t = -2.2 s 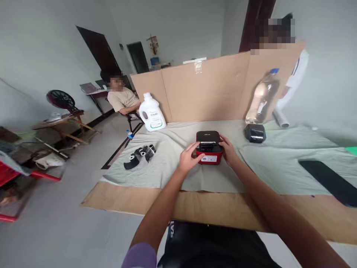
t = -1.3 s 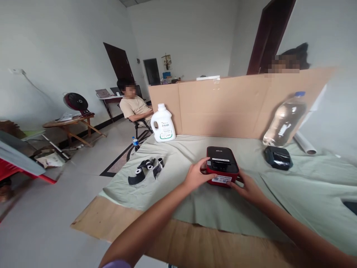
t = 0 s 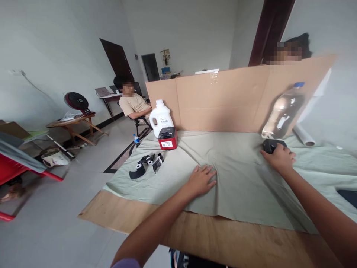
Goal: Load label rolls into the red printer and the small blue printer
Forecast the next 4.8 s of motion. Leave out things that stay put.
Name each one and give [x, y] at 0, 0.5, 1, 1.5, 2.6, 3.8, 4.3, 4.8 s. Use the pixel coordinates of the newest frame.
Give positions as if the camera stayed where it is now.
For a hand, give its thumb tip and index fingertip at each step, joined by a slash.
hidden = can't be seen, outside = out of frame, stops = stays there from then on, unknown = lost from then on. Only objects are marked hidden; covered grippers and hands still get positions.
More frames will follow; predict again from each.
small dark blue printer: [273, 147] [273, 148] [240, 161] [223, 170] stops
left hand: [217, 184]/[218, 172] [234, 197]/[230, 179] [231, 187]/[226, 168] [219, 184]/[217, 164] [219, 183]/[215, 170] [219, 181]/[216, 161] [218, 167]/[217, 156] [222, 167]/[226, 165]
right hand: [262, 150]/[277, 145] [265, 148]/[286, 144] [236, 165]/[256, 151] [217, 175]/[234, 164] [231, 167]/[230, 166] [234, 170]/[229, 164] stops

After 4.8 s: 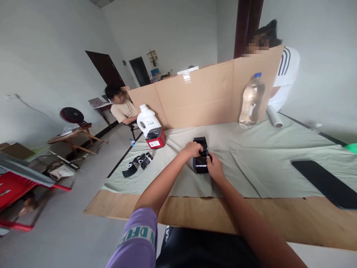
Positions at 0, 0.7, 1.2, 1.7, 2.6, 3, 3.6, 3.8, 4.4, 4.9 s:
black label roll with white core: [147, 159] [146, 159] [146, 159] [156, 152] [197, 156] [199, 154] [198, 155] [199, 155] hidden hidden
black label roll with white core: [202, 153] [156, 149] [160, 157] stops
left hand: [200, 156]/[203, 154] [156, 151]/[154, 151] [148, 158]/[145, 155] [155, 146]/[151, 145] [200, 164]/[197, 151] [201, 169]/[201, 159] [201, 169]/[201, 157] [201, 169]/[201, 158] [200, 167]/[201, 163] [200, 171]/[200, 161]
right hand: [208, 157]/[206, 152] [208, 157]/[207, 153] [208, 157]/[207, 153] [207, 156]/[206, 152] [198, 153]/[196, 151] [203, 149]/[197, 148] [204, 152]/[202, 149] [202, 146]/[205, 137] [202, 152]/[201, 152] [201, 154]/[202, 148]

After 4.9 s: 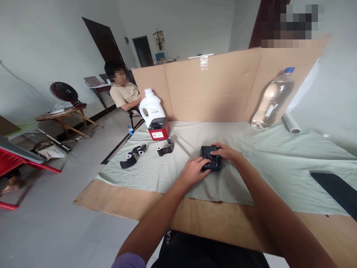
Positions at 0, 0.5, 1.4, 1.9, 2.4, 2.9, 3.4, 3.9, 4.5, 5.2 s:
red and black label printer: [159, 130] [159, 130] [159, 130] [159, 129] [163, 126] [213, 148] [212, 153] [211, 155] [212, 152] [211, 152]
small dark blue printer: [211, 158] [223, 147] [260, 134] stops
black label roll with white core: hidden hidden hidden hidden hidden hidden hidden hidden [210, 150] [168, 129]
left hand: [209, 171]/[210, 161] [223, 160]/[223, 142] [239, 140]/[240, 127] [150, 130]/[148, 128] [157, 125]/[157, 123] [203, 153]/[202, 142] [203, 160]/[201, 152] [204, 159]/[200, 155] [208, 146]/[211, 146] [173, 130]/[168, 129]
right hand: [211, 152]/[211, 146] [229, 136]/[225, 139] [267, 123]/[271, 118] [173, 133]/[173, 128] [162, 133]/[166, 121] [210, 157]/[223, 139] [212, 164]/[221, 145] stops

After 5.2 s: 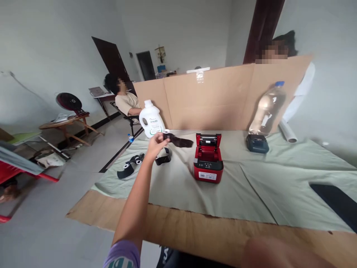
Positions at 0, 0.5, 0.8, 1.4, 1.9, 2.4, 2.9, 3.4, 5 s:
black label roll with white core: [162, 159] [162, 159] [162, 159] [162, 159] [162, 159] [155, 148] [150, 146] [146, 147] [211, 163]
black label roll with white core: [166, 138] [148, 151] [145, 151] [150, 152] stops
left hand: [171, 139]/[166, 137] [152, 150]/[148, 150] [150, 150]/[147, 151] [153, 151]/[150, 149] [154, 152]/[155, 148] [159, 150]/[154, 153] [152, 143]/[149, 147] [151, 148]/[147, 152] [207, 160]/[213, 156]

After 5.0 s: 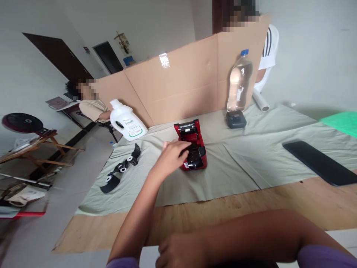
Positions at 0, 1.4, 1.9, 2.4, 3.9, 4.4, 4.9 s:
left hand: [188, 151]/[193, 146] [186, 165]/[195, 157] [184, 160]/[184, 148] [183, 160]/[183, 149] [178, 164]/[182, 151] [146, 156]/[140, 150] [137, 164]/[134, 161]

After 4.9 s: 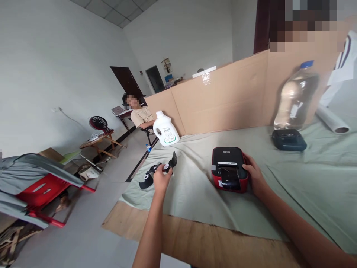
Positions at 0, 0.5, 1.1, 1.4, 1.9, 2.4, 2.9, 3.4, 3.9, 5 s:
red and black label printer: [229, 170] [229, 171] [226, 168] [221, 167] [225, 170] [228, 171] [223, 169] [186, 152] [168, 146] [169, 149]
black label roll with white core: [167, 168] [167, 180] [172, 182] [171, 169] [164, 183] stops
left hand: [170, 169]/[168, 166] [170, 182]/[168, 183] [207, 170]/[204, 164] [187, 177]/[184, 170] [163, 178]/[167, 180] [164, 181]/[163, 178] [183, 176]/[184, 172] [185, 151]/[187, 147] [164, 146]/[166, 144] [177, 169]/[176, 163]
right hand: [242, 164]/[240, 153] [243, 163]/[240, 154] [238, 188]/[243, 161] [234, 186]/[237, 163] [235, 186]/[239, 163] [236, 188]/[239, 162] [235, 185]/[238, 161] [200, 166]/[202, 146] [171, 153]/[171, 141] [274, 141]/[300, 130]

